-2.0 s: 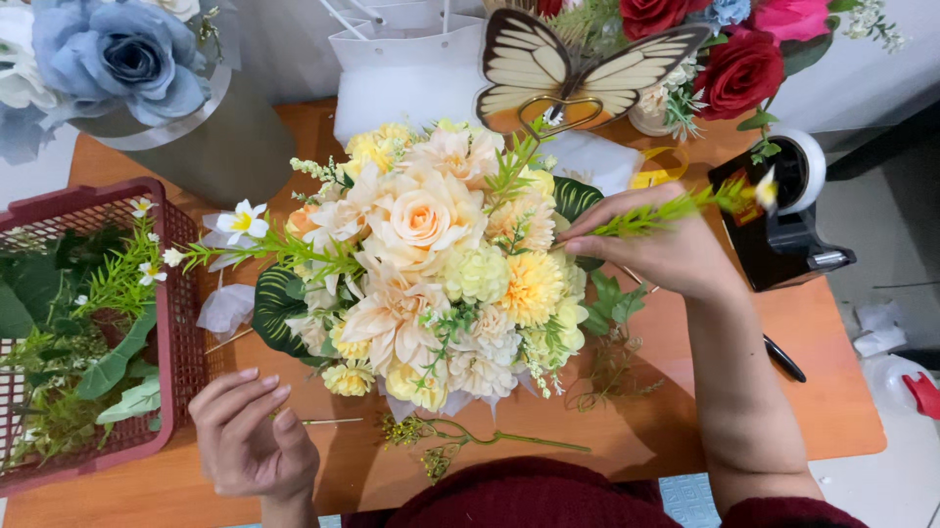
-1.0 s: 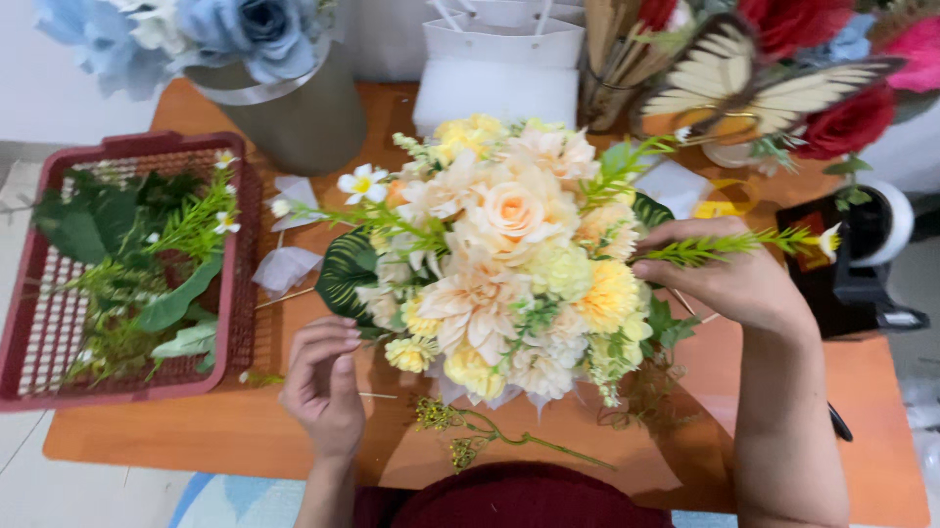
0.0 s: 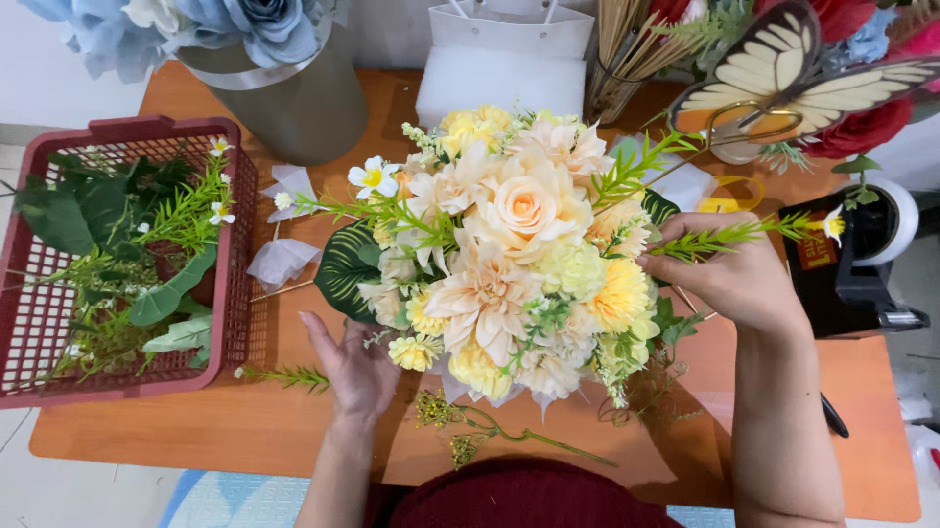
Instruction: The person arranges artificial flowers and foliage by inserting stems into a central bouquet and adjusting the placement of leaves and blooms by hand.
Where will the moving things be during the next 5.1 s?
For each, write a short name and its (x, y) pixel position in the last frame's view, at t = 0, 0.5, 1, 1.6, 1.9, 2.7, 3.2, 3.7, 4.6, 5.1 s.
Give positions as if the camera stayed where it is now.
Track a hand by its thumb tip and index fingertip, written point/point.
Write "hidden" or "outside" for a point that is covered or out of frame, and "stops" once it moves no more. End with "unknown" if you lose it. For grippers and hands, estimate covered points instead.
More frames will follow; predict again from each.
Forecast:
green sprig with small white and yellow flower: (737, 235) (712, 227) (701, 225) (695, 228) (703, 233) (696, 244) stops
green sprig with large white daisy: (399, 205) (399, 205) (399, 205) (399, 205) (399, 205) (399, 205) (399, 205) (399, 205) (456, 167) (431, 174)
left hand: (305, 316)/(375, 318) (305, 318)/(391, 285) (304, 318)/(396, 280) (306, 317)/(386, 276) (281, 319)/(374, 272) (251, 339)/(335, 292) (218, 338)/(208, 264) (287, 292)/(272, 261) (457, 201)/(444, 177) (267, 246)/(199, 175)
right hand: (640, 259)/(655, 257) (648, 261)/(667, 264) (637, 262)/(650, 267) (598, 273)/(603, 257) (684, 259)/(679, 233) (729, 293)/(726, 215) (908, 204)/(922, 153) (703, 132)/(713, 111) (649, 179)/(661, 160) (787, 278)/(811, 160)

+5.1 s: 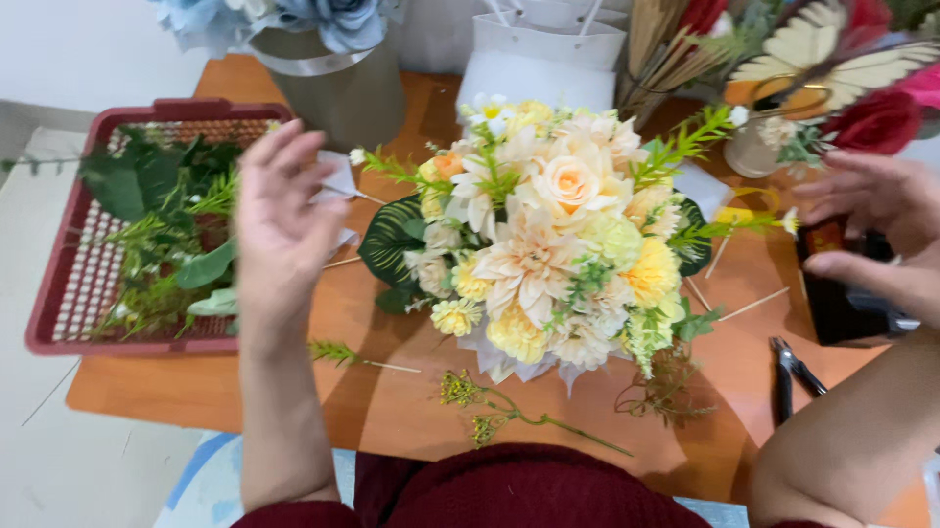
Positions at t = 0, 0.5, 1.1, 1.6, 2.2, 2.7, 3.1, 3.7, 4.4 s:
pale green sprig with curly tendril: (664, 390) (664, 390) (664, 390) (666, 382) (740, 362) (888, 406) (638, 464) (589, 440) (286, 315)
left hand: (343, 199)/(292, 130) (300, 210)/(250, 166) (298, 301)/(281, 283) (323, 308)/(312, 288) (376, 347)/(379, 361) (607, 476)/(615, 451) (619, 469)/(623, 476) (594, 449)/(581, 437) (334, 344)/(347, 331)
right hand: (808, 270)/(833, 160) (799, 248)/(814, 199) (772, 361)/(754, 339) (671, 373)/(703, 380) (776, 372)/(784, 369) (933, 426)/outside (672, 437)/(668, 436) (718, 434)/(721, 369) (719, 263)/(725, 265)

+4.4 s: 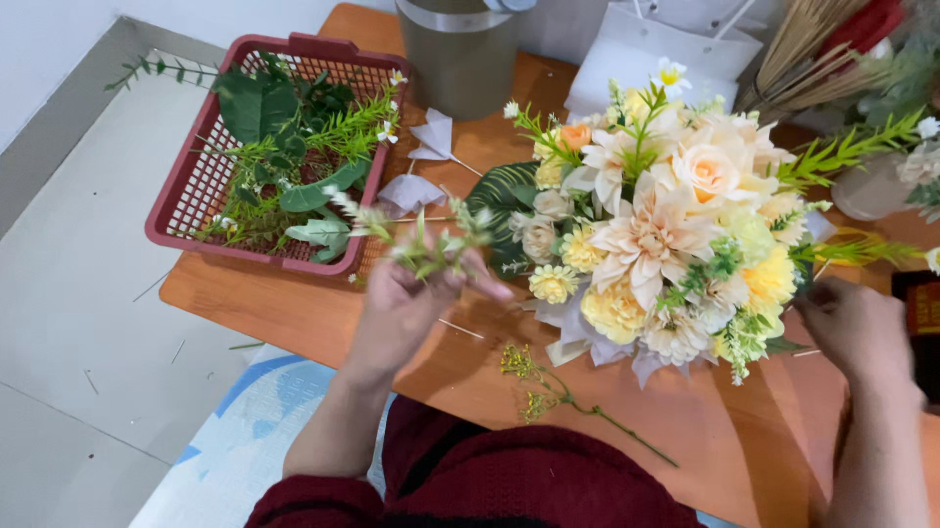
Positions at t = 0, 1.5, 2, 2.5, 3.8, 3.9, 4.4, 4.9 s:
pale green sprig with curly tendril: (419, 242) (376, 93) (377, 64) (444, 54) (522, 210) (549, 220) (576, 252) (599, 293)
left hand: (466, 275)/(473, 268) (418, 122)/(400, 80) (448, 115)/(425, 71) (527, 130)/(525, 76) (615, 233)/(614, 191) (634, 267)/(628, 211) (678, 282)/(684, 258) (678, 276)/(713, 235)
right hand: (805, 300)/(809, 304) (934, 263)/(927, 251) (875, 139)/(876, 155) (849, 94)/(845, 79) outside outside/(904, 468) (725, 337)/(721, 327) (721, 323)/(710, 321)

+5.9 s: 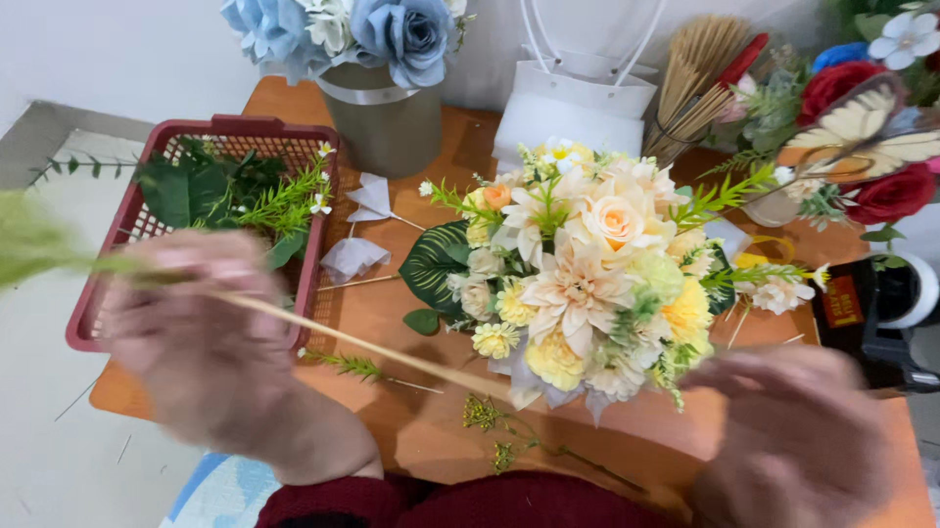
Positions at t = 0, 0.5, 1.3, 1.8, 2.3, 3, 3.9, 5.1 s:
pale green sprig with curly tendril: (51, 246) (238, 253) (227, 287) (279, 284) (232, 287) (358, 246) (471, 263) (507, 260)
long wooden skewer: (360, 345) (455, 254) (440, 249) (452, 261) (429, 262) (472, 253) hidden hidden
left hand: (186, 317)/(199, 280) (343, 224)/(341, 213) (341, 246)/(339, 229) (378, 246)/(386, 236) (339, 255)/(335, 241) (428, 250)/(429, 229) (482, 255)/(481, 255) (504, 261)/(494, 263)
right hand: (759, 456)/(771, 377) (848, 445)/(882, 351) (834, 398)/(859, 315) (825, 424)/(858, 332) (868, 426)/(852, 369) (860, 434)/(863, 358) (859, 411)/(829, 386) unknown

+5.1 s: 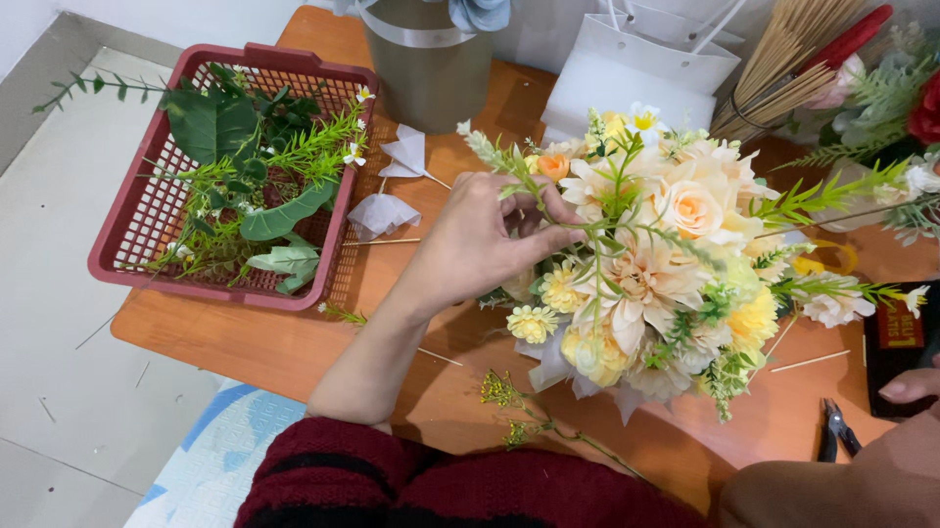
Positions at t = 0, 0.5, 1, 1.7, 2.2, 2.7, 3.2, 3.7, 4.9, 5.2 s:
pale green sprig with curly tendril: (587, 232) (593, 231) (33, 249) (507, 316) (528, 219) (503, 275) (481, 313) (532, 311) (534, 315) (539, 326)
long wooden skewer: hidden (529, 213) (399, 251) (701, 362) (674, 339) (649, 367) (573, 376) (604, 383) (602, 394) (622, 402)
left hand: (585, 232)/(572, 234) (591, 228)/(580, 233) (141, 235)/(116, 205) (632, 330)/(630, 313) (605, 254)/(618, 227) (565, 278)/(564, 301) (534, 318)/(500, 319) (589, 323)/(548, 313) (595, 324)/(537, 324) (609, 333)/(552, 304)

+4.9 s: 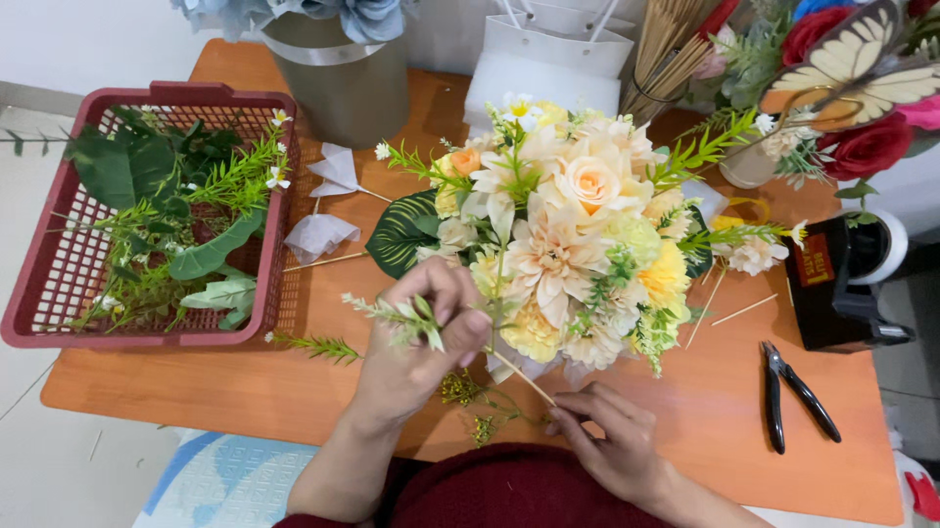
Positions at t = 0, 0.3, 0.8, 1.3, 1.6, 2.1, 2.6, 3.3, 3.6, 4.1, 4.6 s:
pale green sprig with curly tendril: (433, 315) (441, 324) (421, 318) (418, 317) (447, 300) (456, 304) (445, 326) (422, 311) (427, 334) (428, 327) (434, 317)
long wooden skewer: (524, 378) (543, 383) (532, 389) (535, 389) (539, 399) (535, 393) (523, 399) (531, 379) (539, 393) (544, 394) (541, 381)
left hand: (488, 314)/(441, 323) (505, 320)/(450, 302) (477, 323)/(462, 249) (416, 258)/(425, 295) (467, 367)/(435, 228) (501, 361)/(430, 266) (478, 362)/(498, 357) (487, 355)/(464, 304) (474, 351)/(460, 337) (439, 343)/(433, 298) (409, 306)/(389, 286)
right hand: (555, 413)/(552, 405) (559, 413)/(557, 405) (561, 417)/(560, 411) (584, 410)/(579, 406) (576, 430)/(567, 428) (568, 431)/(557, 427) (560, 431)/(550, 432) (571, 413)/(565, 410) (582, 426)/(578, 422) (586, 422)/(583, 426) (593, 406)/(584, 400)

